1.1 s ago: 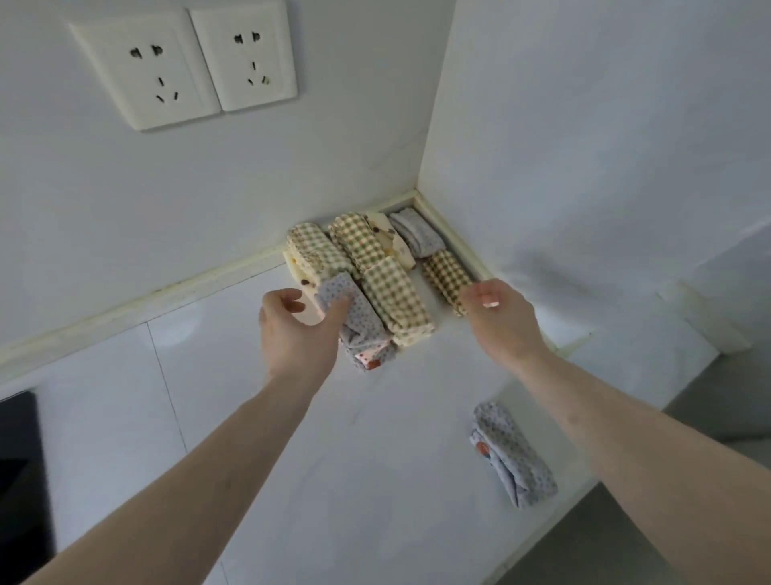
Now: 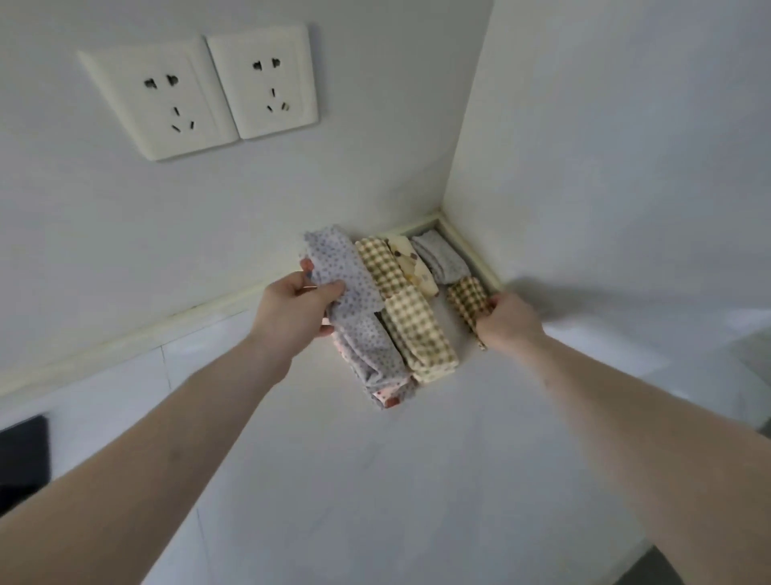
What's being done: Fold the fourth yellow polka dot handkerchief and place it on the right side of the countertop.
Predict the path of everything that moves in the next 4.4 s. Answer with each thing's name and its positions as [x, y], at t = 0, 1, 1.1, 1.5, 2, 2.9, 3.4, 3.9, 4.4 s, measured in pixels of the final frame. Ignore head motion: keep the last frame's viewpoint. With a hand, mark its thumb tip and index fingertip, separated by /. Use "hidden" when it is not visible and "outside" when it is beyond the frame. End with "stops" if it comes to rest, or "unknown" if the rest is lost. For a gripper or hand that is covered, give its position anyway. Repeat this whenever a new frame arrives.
gray dotted handkerchief with red patch: [341, 271] [338, 263] [336, 262] stops
yellow-brown checkered handkerchief: [470, 303] [362, 241] stops
light gray folded handkerchief: [440, 256] [440, 256] [430, 249] [436, 256] [447, 284] [462, 245] [425, 279] [426, 310] [409, 317]
yellow polka dot handkerchief: [412, 265] [412, 265] [412, 265] [412, 265] [412, 265] [429, 242] [364, 285] [364, 325] [355, 325]
left hand: [343, 282]/[333, 290] [328, 251]/[300, 264] [324, 248]/[294, 260] [314, 241]/[291, 244] [315, 256]/[297, 249] [315, 270]/[305, 255] [375, 297]/[355, 289] [358, 335]/[347, 337] [368, 314]/[325, 310]
right hand: [481, 317]/[485, 314] [414, 221]/[419, 232] [441, 234]/[439, 231] [441, 262]/[444, 244] [438, 292]/[458, 282] [435, 253]/[450, 245] [404, 291]/[394, 281] [409, 312]/[419, 308] [394, 329]/[412, 298]

